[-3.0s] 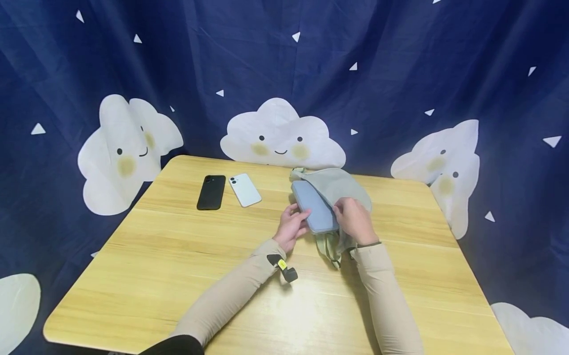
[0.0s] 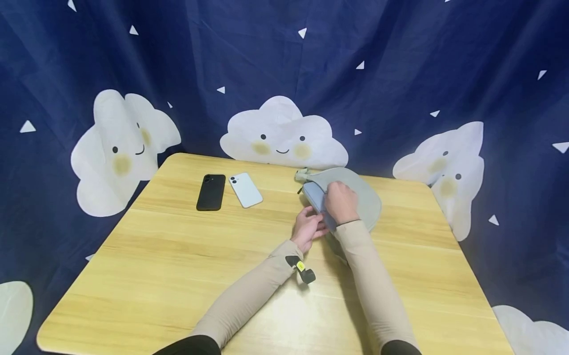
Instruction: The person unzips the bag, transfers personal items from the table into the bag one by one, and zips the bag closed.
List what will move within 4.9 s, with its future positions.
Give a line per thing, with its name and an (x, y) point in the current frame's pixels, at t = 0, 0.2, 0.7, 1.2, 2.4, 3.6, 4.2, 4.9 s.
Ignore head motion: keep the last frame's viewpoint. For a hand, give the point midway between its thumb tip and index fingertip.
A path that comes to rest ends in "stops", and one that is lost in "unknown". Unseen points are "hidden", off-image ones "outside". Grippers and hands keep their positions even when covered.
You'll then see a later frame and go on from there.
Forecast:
right hand: (329, 197) (329, 197) (331, 199) (345, 210) (342, 207) stops

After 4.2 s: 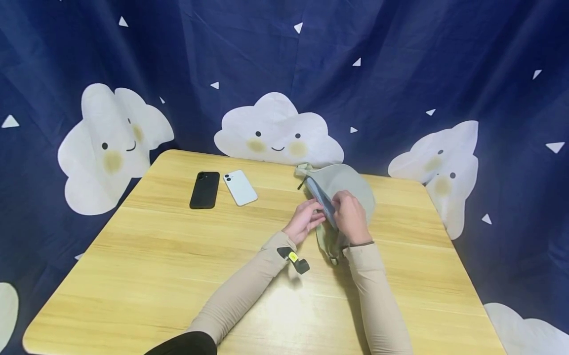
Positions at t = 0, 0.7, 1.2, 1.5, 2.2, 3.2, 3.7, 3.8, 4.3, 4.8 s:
left hand: (320, 204) (323, 207) (328, 209) (329, 208) (326, 205) (326, 202) (326, 204) (327, 205) (301, 192) (232, 170)

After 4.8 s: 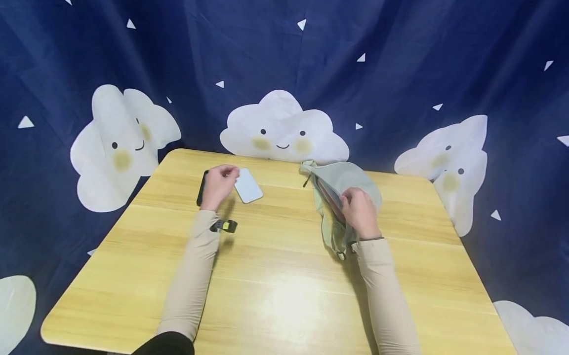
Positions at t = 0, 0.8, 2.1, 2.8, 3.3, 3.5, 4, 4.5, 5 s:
black smartphone: (204, 188) (213, 186) (211, 189) (215, 189) (218, 188) (219, 188) (221, 186) (228, 184) (236, 183)
left hand: (237, 168) (205, 190) (203, 194) (203, 190) (207, 189) (208, 189) (210, 188) (215, 185) (224, 185)

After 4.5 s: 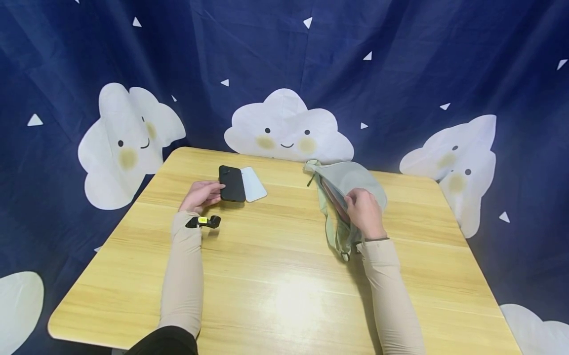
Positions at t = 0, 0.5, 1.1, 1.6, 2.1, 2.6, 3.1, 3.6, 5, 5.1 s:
black smartphone: (232, 183) (240, 182) (253, 183) (265, 184) (279, 190) (289, 193) (303, 200) (318, 202) (332, 198) (331, 198)
left hand: (219, 184) (228, 183) (241, 185) (254, 187) (268, 190) (278, 195) (293, 202) (307, 204) (328, 202) (328, 202)

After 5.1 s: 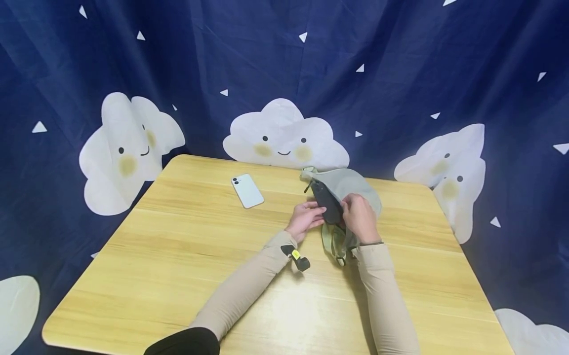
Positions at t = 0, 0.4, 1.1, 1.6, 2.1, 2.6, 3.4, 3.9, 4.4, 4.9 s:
left hand: (324, 207) (325, 206) (329, 207) (325, 206) (321, 201) (321, 200) (323, 202) (326, 201) (329, 198) (334, 195)

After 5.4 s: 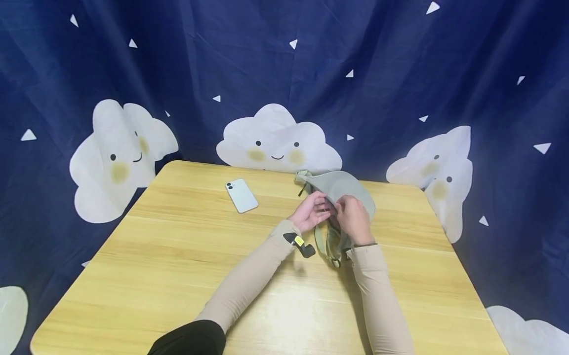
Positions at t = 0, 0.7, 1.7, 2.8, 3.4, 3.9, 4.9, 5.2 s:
left hand: (327, 198) (328, 199) (327, 201) (277, 192) (238, 186) (237, 197) (244, 199) (245, 198)

